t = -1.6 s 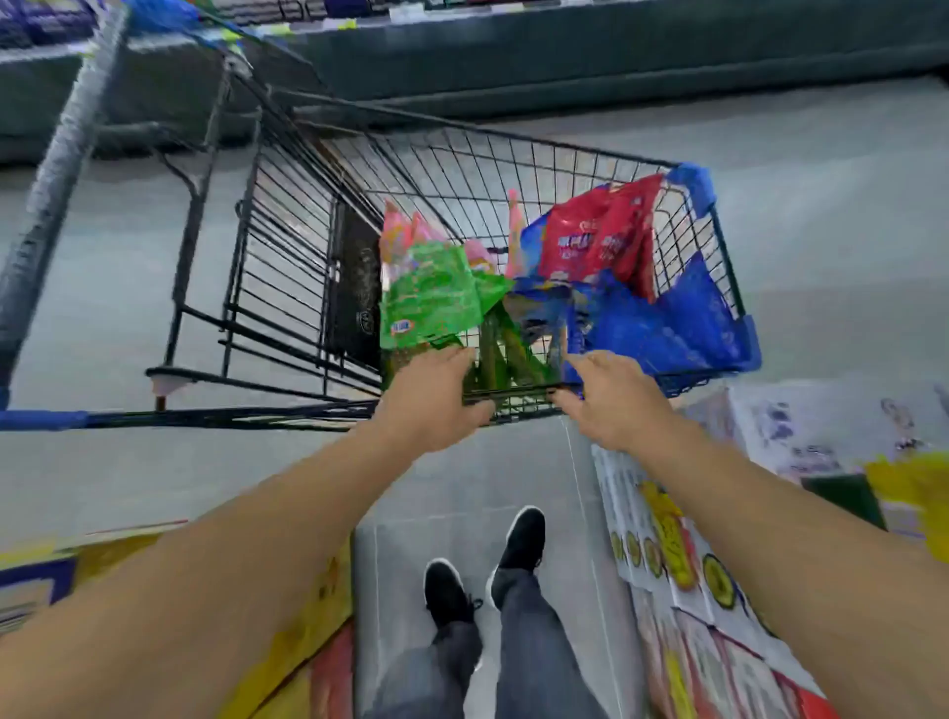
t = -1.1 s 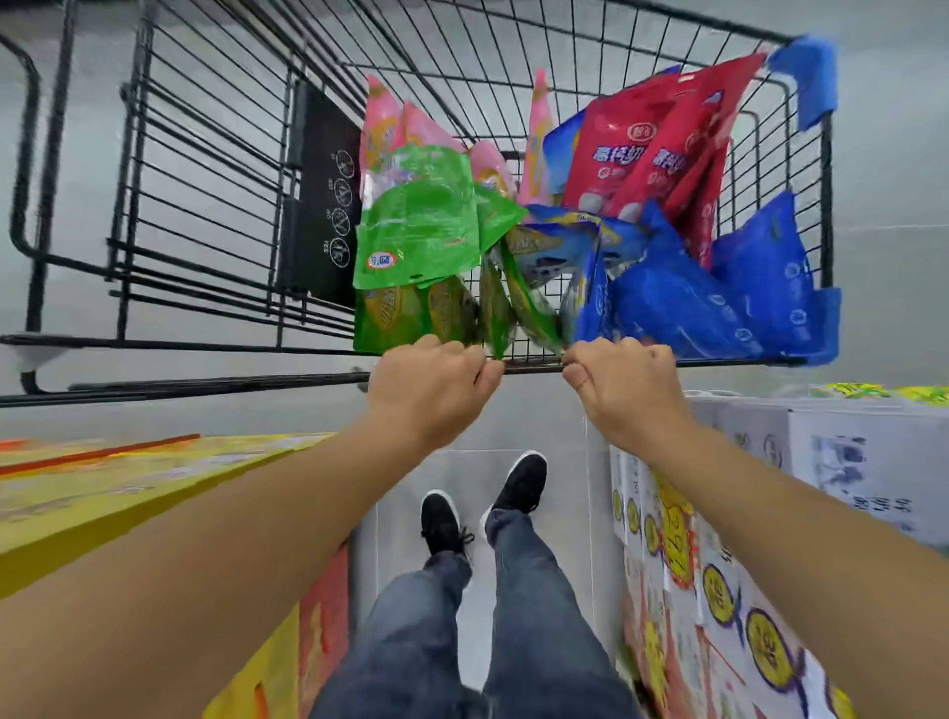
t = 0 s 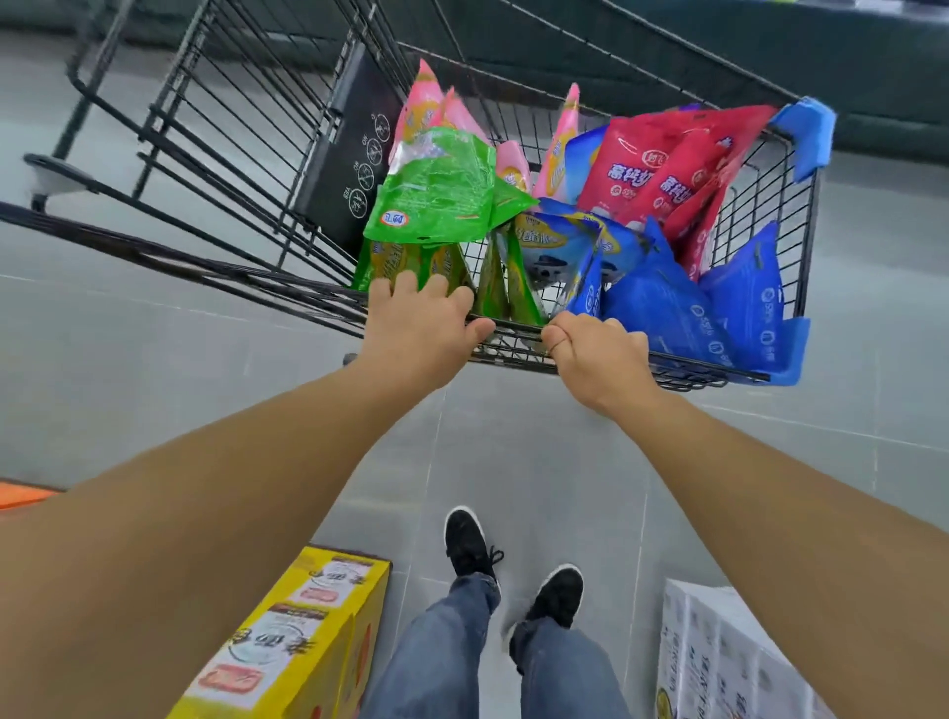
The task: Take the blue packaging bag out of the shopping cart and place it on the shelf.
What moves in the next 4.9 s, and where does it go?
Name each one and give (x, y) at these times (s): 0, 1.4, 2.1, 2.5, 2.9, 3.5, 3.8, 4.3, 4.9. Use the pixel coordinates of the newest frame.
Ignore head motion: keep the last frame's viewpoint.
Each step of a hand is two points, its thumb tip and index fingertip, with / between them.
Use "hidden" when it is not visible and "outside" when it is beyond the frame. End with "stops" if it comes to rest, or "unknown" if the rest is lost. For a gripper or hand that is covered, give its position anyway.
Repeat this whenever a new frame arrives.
black wire shopping cart: (460, 200) outside outside outside outside outside outside stops
blue cheese stick bag: (746, 304) (557, 15) outside outside outside outside (430, 0) (430, 0) (424, 5)
blue cheese stick bag: (663, 308) (491, 33) outside outside outside outside outside stops
blue cheese stick bag: (587, 285) (414, 1) outside outside outside outside outside stops
left hand: (486, 315)/(450, 312) outside outside outside outside outside outside outside outside
right hand: (551, 322)/(555, 347) outside/(368, 25) outside outside outside outside outside outside outside

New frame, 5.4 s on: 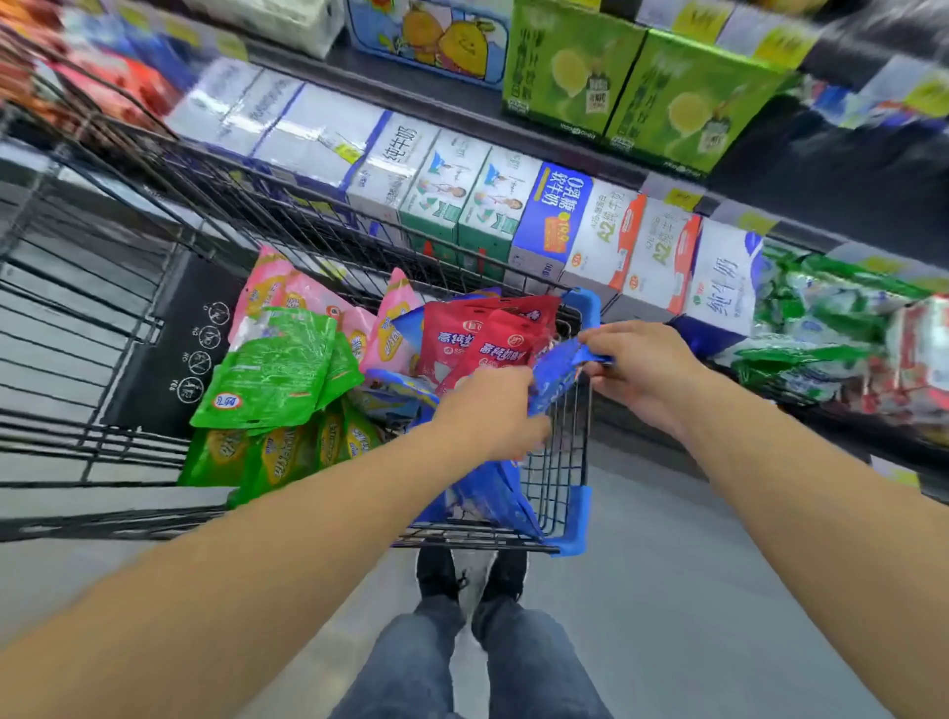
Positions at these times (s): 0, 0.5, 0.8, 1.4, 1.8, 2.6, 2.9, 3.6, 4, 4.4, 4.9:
blue cheese stick bag: (558, 374) (705, 350) outside outside outside (931, 201) (943, 196) (946, 189) (936, 192) stops
left hand: (552, 419)/(533, 403) (710, 289)/(705, 311) outside outside outside (913, 197)/(930, 207) (903, 209)/(911, 202) outside (931, 236)/(909, 204) (786, 304)/(757, 282) (557, 470)/(537, 448)
right hand: (584, 344)/(575, 339) (895, 312)/(845, 308) outside outside outside outside outside outside outside (816, 327)/(795, 305) (616, 470)/(586, 444)

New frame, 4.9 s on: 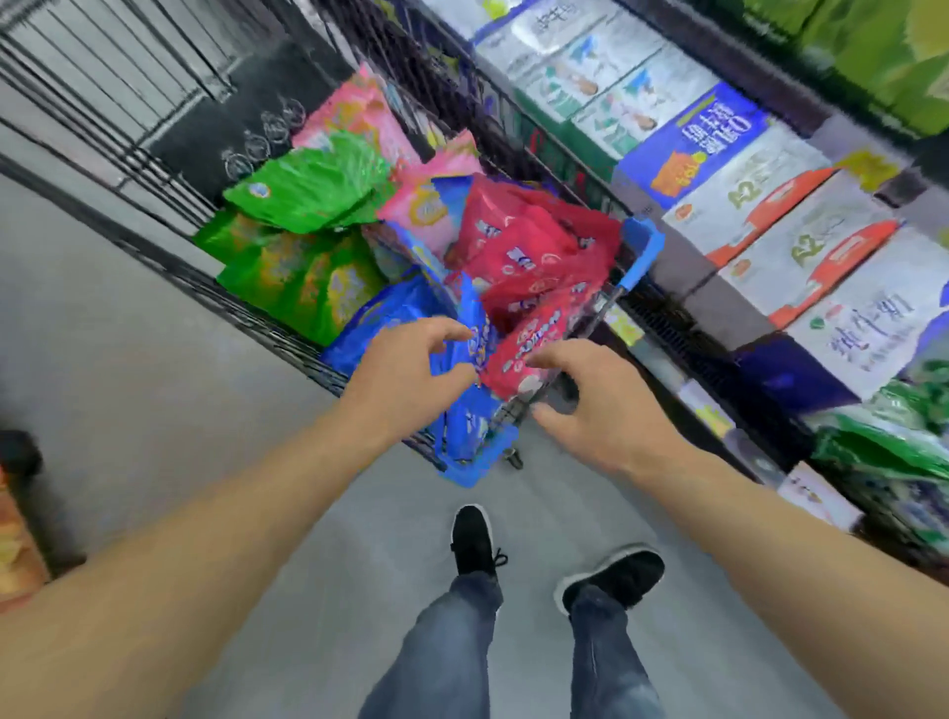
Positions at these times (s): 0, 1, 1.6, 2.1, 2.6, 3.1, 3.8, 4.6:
blue cheese stick bag: (470, 363) (431, 337) (644, 238) outside outside outside outside outside
left hand: (473, 373)/(472, 345) (391, 362)/(393, 305) (569, 128)/(548, 225) outside outside outside outside outside
right hand: (539, 411)/(530, 372) (444, 329)/(463, 347) (816, 22)/(762, 96) outside outside outside outside outside

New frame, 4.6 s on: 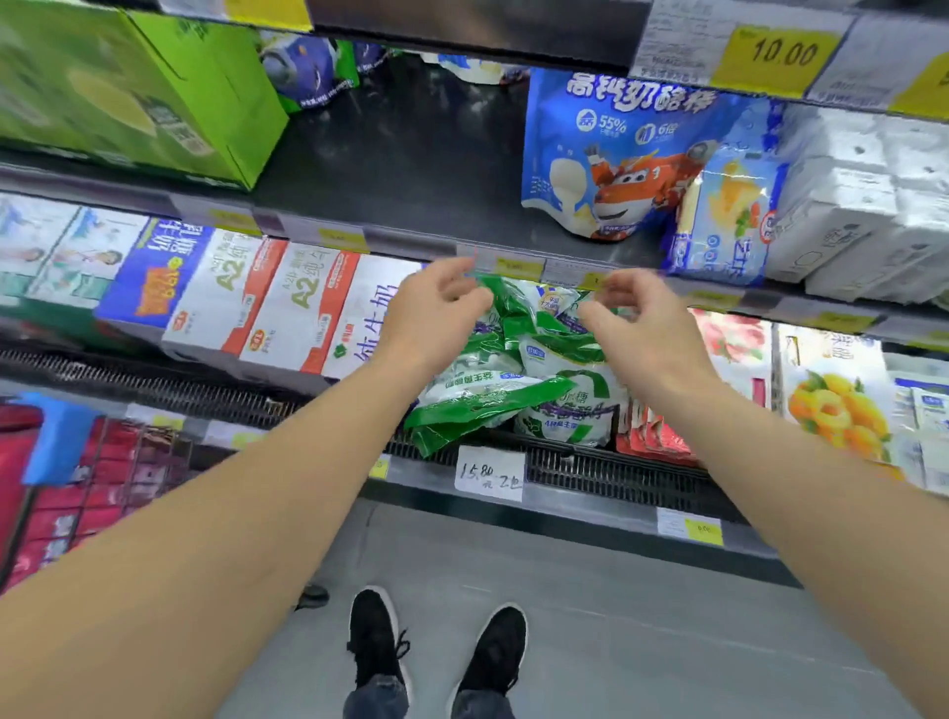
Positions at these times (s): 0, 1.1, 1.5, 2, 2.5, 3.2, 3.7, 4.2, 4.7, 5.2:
blue cheese stick bag: hidden outside outside outside hidden outside (550, 293) (643, 322) (614, 186) (630, 157)
left hand: (485, 293)/(473, 261) outside outside outside outside unknown
right hand: (582, 300)/(596, 280) outside outside outside unknown

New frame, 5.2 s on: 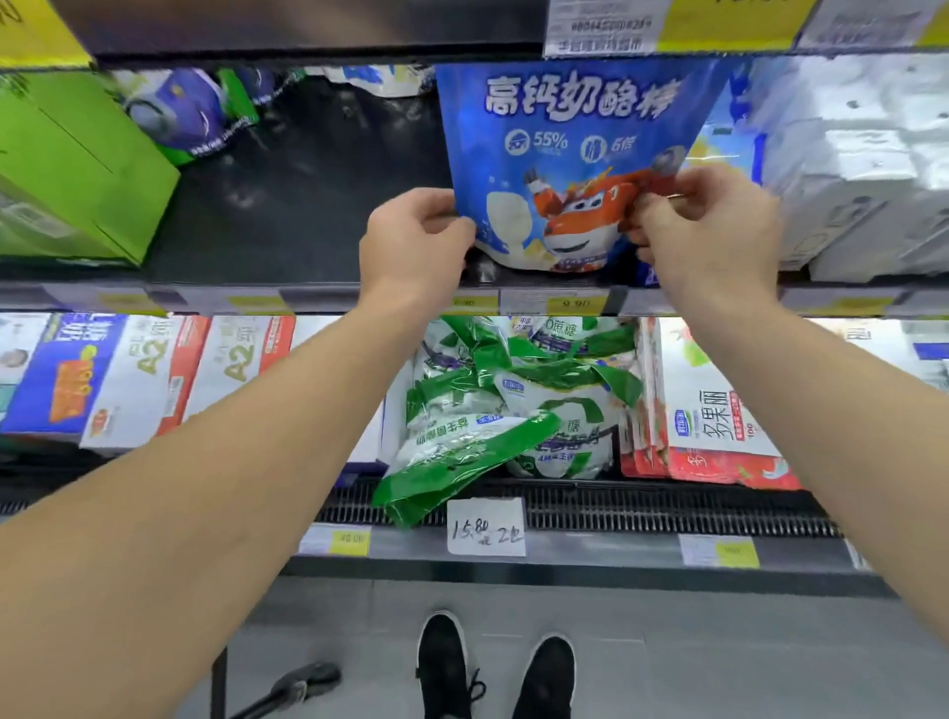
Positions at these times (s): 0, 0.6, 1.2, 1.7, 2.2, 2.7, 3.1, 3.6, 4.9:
blue cheese stick bag: (571, 156) (548, 188) stops
blue cheese stick bag: outside outside outside outside outside outside hidden hidden (560, 417)
left hand: (471, 224)/(476, 206) (431, 304)/(426, 273) outside outside outside outside unknown
right hand: (646, 190)/(637, 186) (574, 301)/(588, 286) outside outside outside outside unknown

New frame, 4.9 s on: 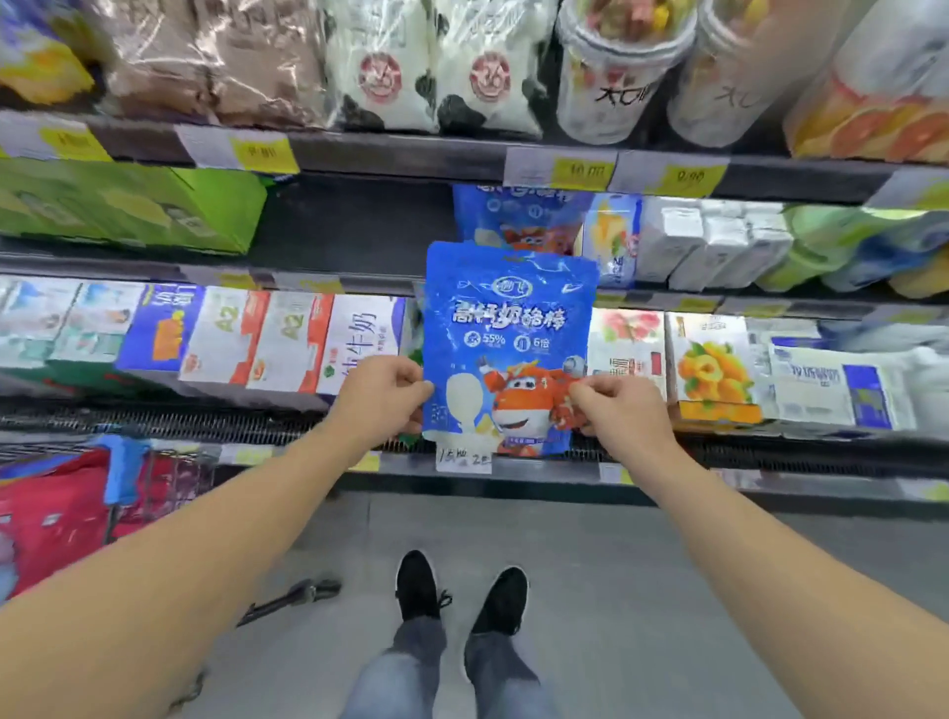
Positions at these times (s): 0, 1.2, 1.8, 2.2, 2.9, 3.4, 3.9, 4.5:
blue cheese stick bag: (506, 350) (526, 220) (517, 228) (517, 228) hidden hidden hidden hidden
blue cheese stick bag: outside outside outside outside outside outside (2, 713) outside
left hand: (427, 387)/(426, 400) (464, 266)/(476, 246) (433, 313)/(418, 286) (240, 444)/(228, 413) outside outside outside outside
right hand: (571, 390)/(559, 407) (571, 245)/(566, 245) (506, 305)/(513, 285) (326, 409)/(323, 380) outside outside outside outside

